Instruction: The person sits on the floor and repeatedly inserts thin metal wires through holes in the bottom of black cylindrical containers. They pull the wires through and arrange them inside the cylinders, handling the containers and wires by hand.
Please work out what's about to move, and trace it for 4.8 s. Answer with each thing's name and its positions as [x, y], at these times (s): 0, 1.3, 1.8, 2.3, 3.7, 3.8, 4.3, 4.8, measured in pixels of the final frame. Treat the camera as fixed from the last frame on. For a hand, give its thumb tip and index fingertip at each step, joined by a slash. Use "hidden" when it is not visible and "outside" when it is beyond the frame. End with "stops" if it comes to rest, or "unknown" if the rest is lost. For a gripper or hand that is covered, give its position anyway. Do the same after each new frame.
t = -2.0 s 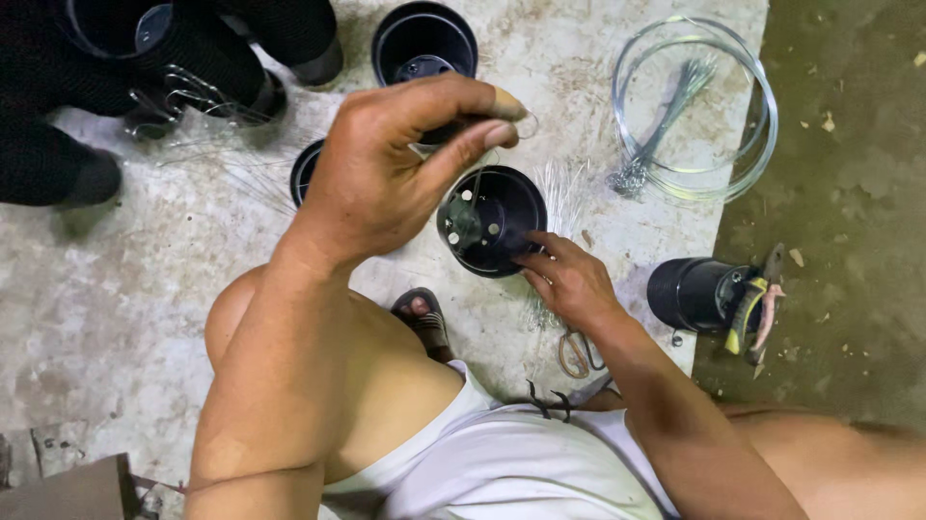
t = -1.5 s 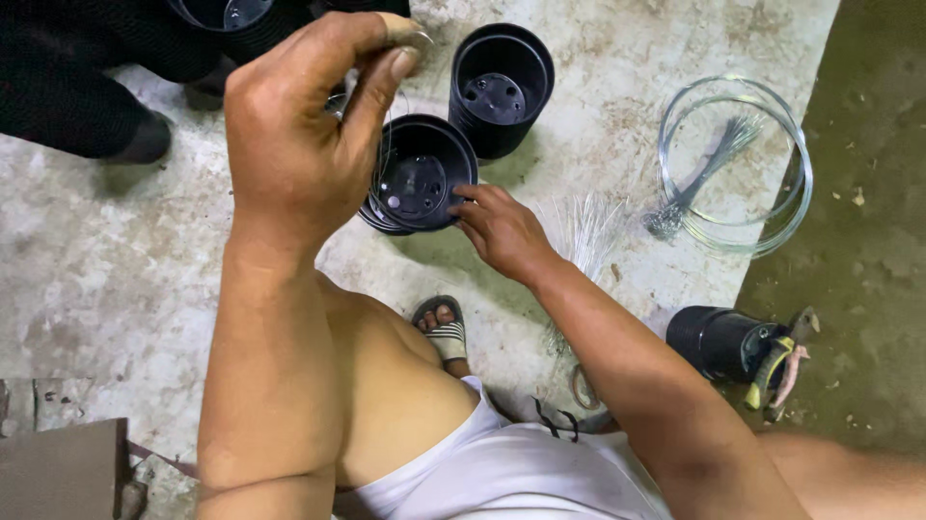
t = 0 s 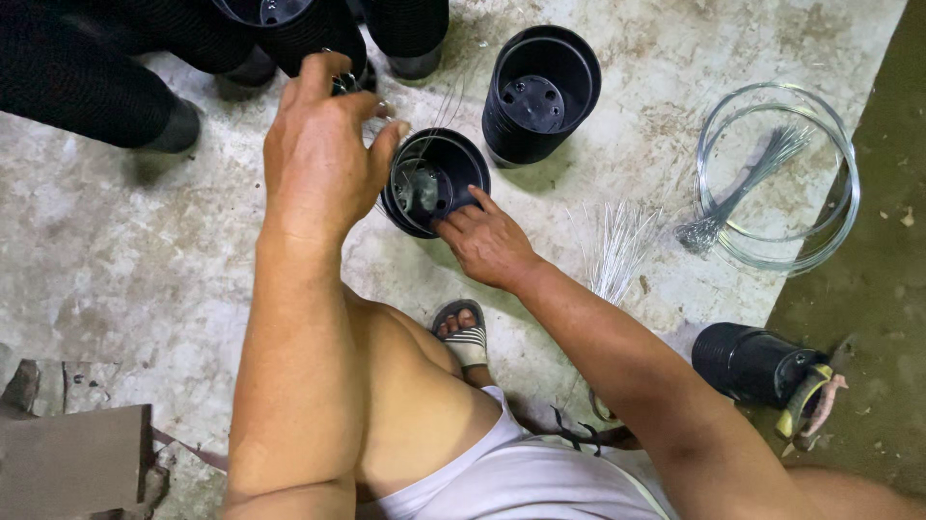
thin metal wire strands: hidden hidden hidden [594, 335] [714, 341] [734, 351] [758, 328] [675, 277]
left hand: [398, 133]/[378, 100] [380, 120]/[355, 98] [430, 100]/[413, 78] [600, 157]/[627, 109] [687, 295]/[678, 275] [692, 287]/[670, 277] [735, 340]/[738, 333] [699, 274]/[706, 278]
right hand: [454, 242]/[439, 229] [481, 284]/[471, 248] [618, 324]/[617, 326] [599, 339]/[599, 347] [760, 411]/[782, 440] [779, 442]/[798, 470] [747, 370]/[719, 369] [653, 349]/[630, 355]

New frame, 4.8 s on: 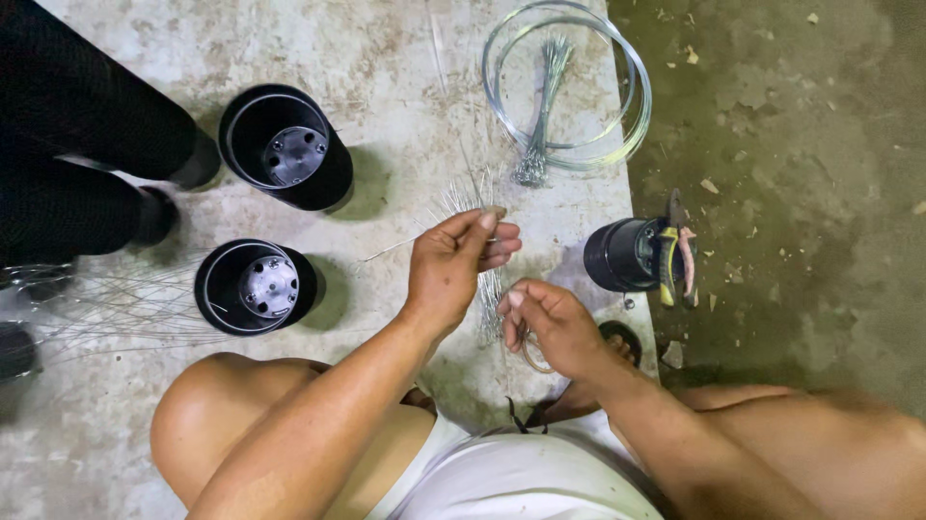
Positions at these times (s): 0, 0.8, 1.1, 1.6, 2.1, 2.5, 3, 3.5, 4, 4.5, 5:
thin metal wire strands: [485, 231] [447, 235] [483, 248] [548, 249] [561, 278] [562, 282] [547, 263] [517, 258] [529, 232] [518, 255] [519, 255]
left hand: [489, 221]/[505, 217] [431, 176]/[442, 166] [480, 201]/[486, 194] [533, 261]/[539, 251] [543, 288]/[554, 276] [543, 290]/[554, 284] [529, 279]/[539, 260] [506, 264]/[508, 258] [514, 238]/[503, 225] [511, 240]/[515, 225] [506, 241]/[512, 234]
right hand: [515, 297]/[503, 313] [482, 349]/[472, 352] [481, 352]/[475, 343] [573, 272]/[572, 225] [569, 287]/[571, 274] [567, 291]/[572, 282] [562, 256]/[570, 260] [586, 256]/[593, 225] [548, 257]/[540, 259] [532, 268]/[524, 271] [540, 267]/[536, 272]

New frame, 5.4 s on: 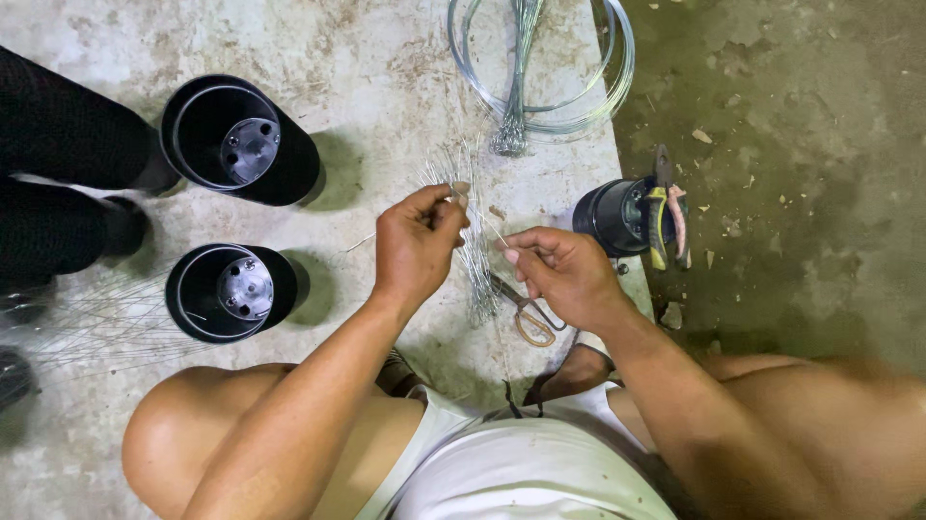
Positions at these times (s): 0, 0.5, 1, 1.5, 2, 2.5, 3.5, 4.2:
black plastic pot: [223, 134] [223, 134] [225, 138] [214, 132] [416, 190] [527, 300] [506, 246] [481, 238]
thin metal wire strands: [488, 224] [437, 195] [547, 220] [542, 203] [587, 155] [582, 168] [550, 185] [516, 207]
left hand: [460, 204]/[465, 190] [392, 148]/[395, 119] [287, 166]/[276, 157] [266, 158]/[263, 159] [398, 179]/[396, 173] [511, 275]/[509, 276] [493, 241]/[495, 226] [505, 252]/[499, 238]
right hand: [511, 259]/[502, 255] [526, 278]/[524, 273] [539, 250]/[537, 242] [531, 244]/[531, 234] [557, 218]/[561, 203] [561, 214]/[565, 197] [541, 233]/[545, 218] [535, 239]/[535, 222]

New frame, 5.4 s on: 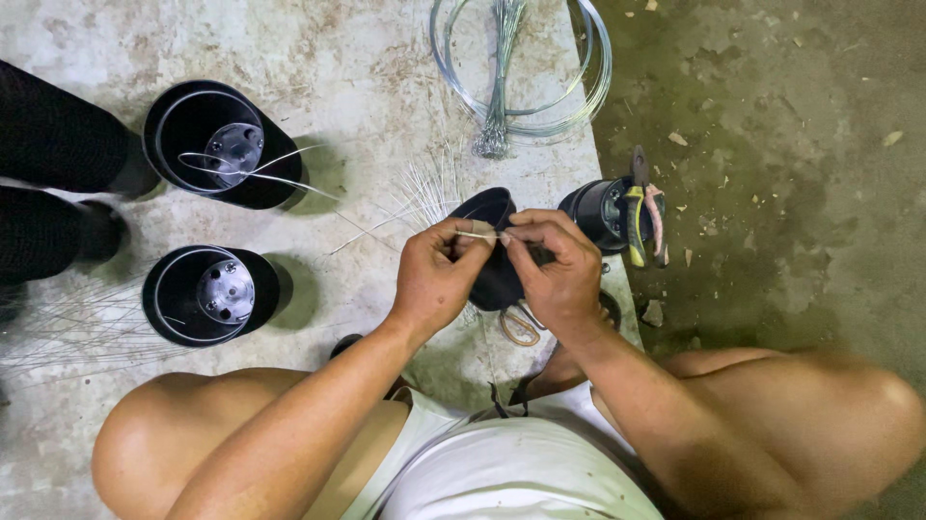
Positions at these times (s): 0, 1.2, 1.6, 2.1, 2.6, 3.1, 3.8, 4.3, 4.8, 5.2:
black plastic pot: [489, 251] [479, 294] [478, 292] [483, 297] [473, 265] [479, 256] [485, 272] [487, 271] [475, 289] [473, 302]
thin metal wire strands: [456, 231] [492, 237] [494, 239] [491, 240] [485, 234] [493, 231] [497, 226] [489, 223] [480, 238] [489, 238]
left hand: [490, 241]/[491, 238] [499, 249]/[497, 250] [497, 243]/[493, 254] [493, 248]/[493, 247] [495, 268]/[488, 256] [492, 267]/[487, 262] [497, 264]/[491, 250] [491, 248]/[497, 245] [483, 242]/[480, 243] [491, 252]/[488, 252]
right hand: [510, 237]/[515, 232] [500, 269]/[503, 263] [508, 263]/[502, 262] [501, 260]/[507, 251] [504, 267]/[510, 261] [505, 268]/[508, 258] [504, 252]/[501, 250] [500, 255]/[503, 250] [493, 276]/[494, 268] [486, 273]/[499, 262]

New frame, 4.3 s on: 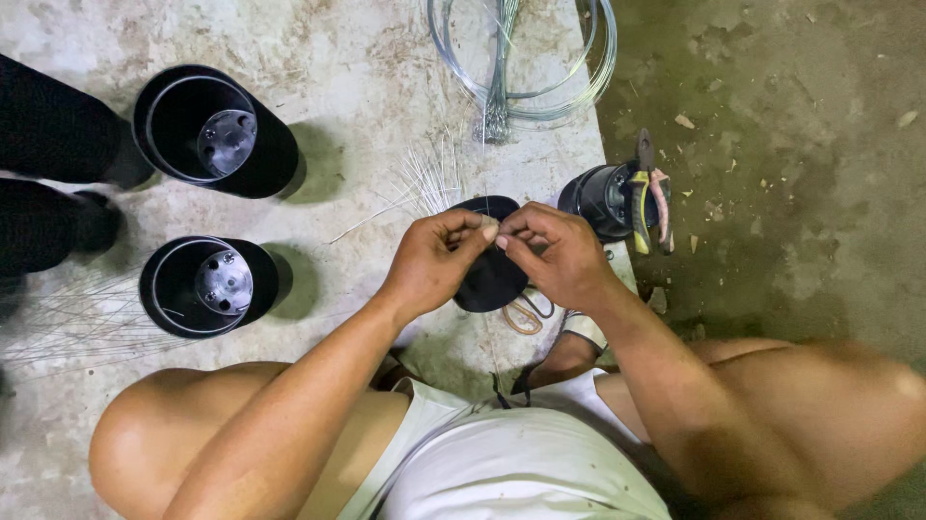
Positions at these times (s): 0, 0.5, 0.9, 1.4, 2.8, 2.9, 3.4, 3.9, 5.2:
black plastic pot: [488, 259] [476, 277] [474, 290] [470, 277] [471, 284] [469, 279] [465, 264] [453, 261] [442, 264]
thin metal wire strands: [489, 209] [480, 225] [490, 225] [492, 226] [537, 206] [515, 203] [528, 175] [495, 173] [508, 171]
left hand: [491, 235]/[497, 232] [483, 229]/[480, 230] [492, 239]/[489, 239] [491, 230]/[488, 225] [497, 238]/[494, 229] [487, 231]/[487, 226] [471, 216]/[469, 215] [402, 168]/[418, 200] [344, 154]/[383, 201]
right hand: [501, 243]/[504, 237] [494, 263]/[495, 256] [487, 260]/[500, 249] [496, 264]/[493, 256] [487, 261]/[486, 251] [487, 257]/[490, 241] [560, 203]/[573, 186] [553, 221]/[547, 217] [526, 220]/[525, 208]

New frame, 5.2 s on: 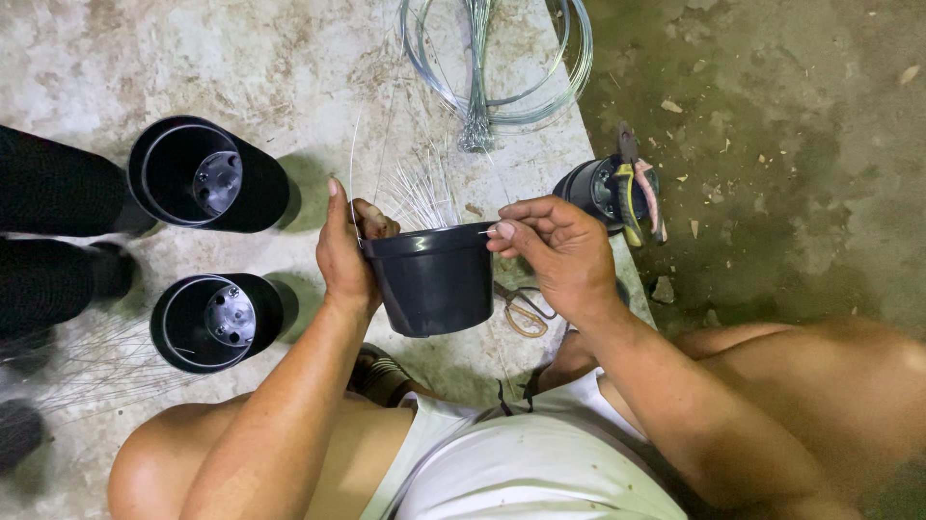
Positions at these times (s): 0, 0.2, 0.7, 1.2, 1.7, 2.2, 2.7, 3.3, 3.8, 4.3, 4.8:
black plastic pot: [433, 279] [435, 276] [447, 262] [441, 264] [444, 255] [467, 213] [469, 212] [470, 252] [475, 273] [468, 281] [471, 298]
thin metal wire strands: [485, 181] [485, 179] [479, 168] [484, 170] [479, 186] [471, 187] [466, 193] [471, 206] [462, 218] [460, 226] [449, 207]
left hand: [324, 184]/[368, 224] [323, 188]/[372, 229] [339, 206]/[390, 238] [332, 198]/[381, 233] [352, 178]/[377, 189] [482, 251]/[482, 241] [483, 266]/[482, 254] [486, 265]/[472, 253] [484, 264]/[483, 256] [476, 245]/[473, 252] [480, 248]/[475, 247]
right hand: [507, 227]/[505, 216] [509, 226]/[508, 216] [515, 218]/[514, 211] [507, 227]/[508, 229] [502, 260]/[503, 239] [495, 258]/[504, 237] [496, 265]/[505, 251] [498, 272]/[501, 255] [495, 259]/[493, 257] [495, 270]/[497, 272] [483, 262]/[496, 256]

